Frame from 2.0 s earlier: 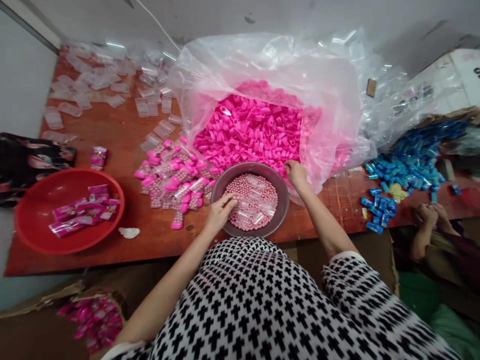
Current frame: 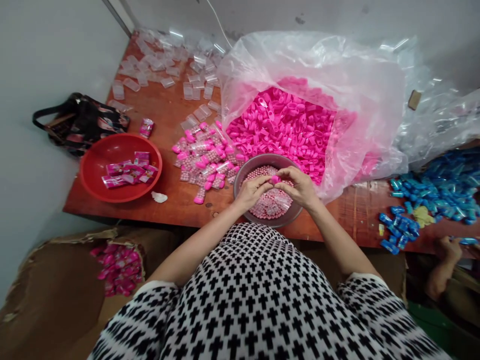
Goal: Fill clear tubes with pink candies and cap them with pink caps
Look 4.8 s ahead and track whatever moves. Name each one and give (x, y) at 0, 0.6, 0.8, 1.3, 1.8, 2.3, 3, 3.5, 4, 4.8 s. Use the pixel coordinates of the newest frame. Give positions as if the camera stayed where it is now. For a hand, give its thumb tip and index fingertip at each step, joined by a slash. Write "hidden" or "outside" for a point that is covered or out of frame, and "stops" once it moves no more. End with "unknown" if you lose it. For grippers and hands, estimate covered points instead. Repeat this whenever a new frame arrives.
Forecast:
clear plastic candy tube: (268, 181) (269, 188) (267, 182) (259, 183) (230, 170) (221, 165) hidden hidden hidden hidden
pink plastic cap: (275, 179) (275, 188) (273, 181) (268, 183) (238, 167) (231, 166) hidden hidden hidden hidden
clear plastic candy tube: hidden hidden hidden hidden hidden (272, 174) (270, 184) (260, 175) (252, 183) (255, 183)
left hand: (272, 184)/(275, 179) (275, 189)/(278, 188) (271, 184)/(274, 180) (264, 185)/(268, 180) (234, 169)/(238, 164) (228, 172)/(229, 165) (268, 189)/(270, 187) (264, 200)/(265, 190) (249, 193)/(251, 188) (262, 183)/(261, 178)
right hand: (276, 185)/(276, 177) (275, 193)/(277, 191) (277, 190)/(274, 183) (270, 182)/(261, 180) (241, 163)/(235, 169) (271, 187)/(275, 182) (270, 188)/(269, 181) (261, 175)/(260, 174) (255, 190)/(251, 180) (275, 185)/(272, 173)

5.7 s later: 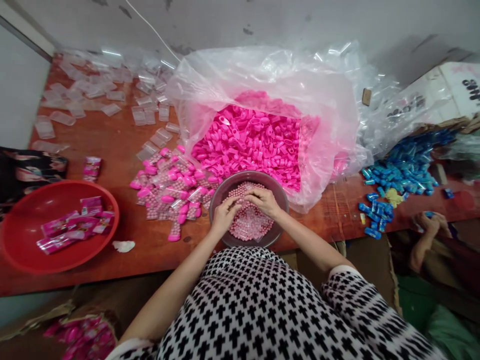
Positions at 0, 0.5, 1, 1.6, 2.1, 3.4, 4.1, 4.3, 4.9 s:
clear plastic candy tube: (240, 201) (241, 201) (243, 198) (249, 207) (242, 205) (227, 211) (176, 189) (186, 195) hidden
pink plastic cap: hidden hidden (297, 162) (269, 193) (249, 202) (236, 209) (189, 180) (198, 186) hidden
clear plastic candy tube: hidden hidden hidden hidden hidden hidden (248, 191) (250, 191) (231, 199)
left hand: (240, 204)/(241, 198) (248, 202)/(248, 195) (250, 198)/(250, 190) (255, 207)/(255, 198) (246, 208)/(249, 200) (231, 211)/(238, 203) (187, 191)/(188, 181) (192, 193)/(191, 184) (206, 215)/(206, 206)
right hand: (246, 195)/(242, 196) (290, 150)/(291, 148) (293, 162)/(290, 159) (270, 196)/(270, 187) (251, 208)/(247, 199) (236, 210)/(232, 207) (246, 185)/(248, 182) (249, 193)/(250, 187) (233, 202)/(230, 201)

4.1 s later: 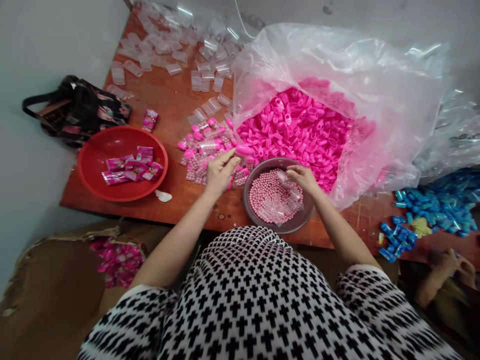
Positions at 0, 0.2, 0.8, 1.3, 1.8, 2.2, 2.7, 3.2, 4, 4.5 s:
clear plastic candy tube: (283, 177) (281, 179) (261, 181) (267, 188) (269, 189) (248, 189) (272, 190) (283, 196) (270, 186) (273, 186)
left hand: (242, 160)/(240, 152) (241, 164)/(239, 156) (244, 188)/(245, 180) (265, 196)/(266, 184) (268, 190)/(268, 188) (252, 189)/(252, 186) (270, 194)/(271, 184) (285, 199)/(283, 192) (279, 189)/(273, 185) (282, 188)/(278, 184)
right hand: (285, 171)/(285, 169) (280, 180)/(282, 175) (262, 184)/(259, 183) (268, 192)/(266, 182) (271, 195)/(267, 187) (265, 184)/(263, 184) (273, 199)/(267, 186) (285, 204)/(282, 195) (330, 159)/(326, 158) (332, 148)/(334, 150)

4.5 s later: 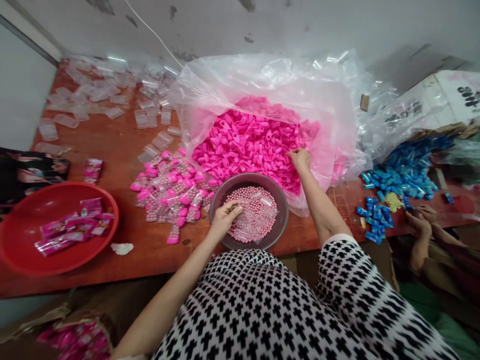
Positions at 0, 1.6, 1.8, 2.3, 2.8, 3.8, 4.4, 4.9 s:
clear plastic candy tube: (234, 208) (243, 202) (238, 210) (242, 216) (234, 215) (223, 218) (182, 196) hidden
pink plastic cap: (289, 154) (252, 201) (258, 195) (249, 213) (249, 212) (231, 217) (190, 190) hidden
clear plastic candy tube: hidden hidden hidden hidden hidden hidden (265, 200) (252, 198)
left hand: (242, 208)/(241, 204) (243, 206)/(245, 199) (245, 210)/(247, 203) (246, 218)/(248, 211) (237, 215)/(239, 205) (227, 219)/(232, 211) (193, 195)/(190, 185) (236, 220)/(238, 210)
right hand: (289, 153)/(292, 154) (252, 209)/(251, 200) (256, 204)/(256, 191) (249, 220)/(244, 213) (260, 223)/(255, 204) (230, 217)/(226, 213) (264, 201)/(266, 197) (253, 199)/(255, 195)

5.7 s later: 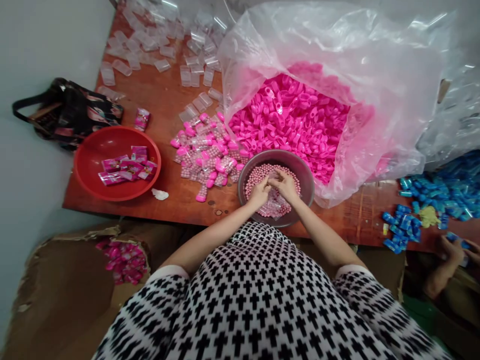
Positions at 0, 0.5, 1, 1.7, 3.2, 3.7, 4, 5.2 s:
clear plastic candy tube: (271, 179) (253, 176) (263, 180) (275, 185) (274, 187) (264, 180) (269, 183) hidden
left hand: (270, 188)/(272, 177) (250, 187)/(252, 181) (260, 185)/(260, 173) (272, 190)/(271, 182) (276, 188)/(279, 185) (266, 180)/(267, 173) (271, 185)/(273, 181) (243, 175)/(243, 168)
right hand: (270, 179)/(271, 169) (259, 177)/(255, 175) (264, 188)/(263, 177) (274, 192)/(273, 188) (283, 193)/(277, 182) (284, 193)/(276, 176) (289, 184)/(279, 180) (279, 180)/(278, 173)

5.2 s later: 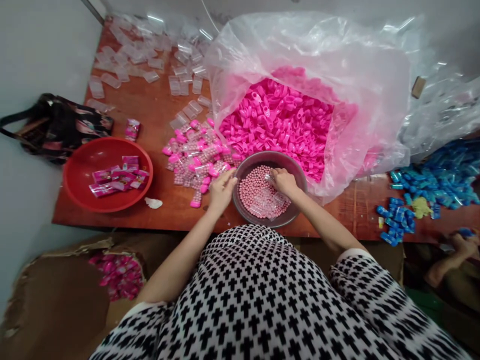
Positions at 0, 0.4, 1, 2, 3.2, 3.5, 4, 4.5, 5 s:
clear plastic candy tube: (270, 179) (263, 172) (254, 183) (256, 182) (261, 183) (261, 178) (261, 176) (268, 180) (268, 183)
pink plastic cap: hidden hidden hidden hidden hidden (303, 149) (312, 152) (281, 180) (275, 180)
left hand: (235, 178)/(235, 170) (256, 190)/(255, 177) (257, 186)/(251, 184) (253, 184)/(255, 176) (261, 183)/(264, 179) (264, 178)/(265, 174) (267, 175)/(267, 169) (270, 182)/(273, 177) (270, 185)/(274, 180)
right hand: (272, 180)/(271, 174) (258, 176)/(260, 169) (258, 194)/(252, 186) (256, 190)/(253, 180) (300, 160)/(299, 158) (303, 150)/(300, 151) (310, 150)/(310, 148) (280, 189)/(276, 181) (272, 185)/(269, 173)

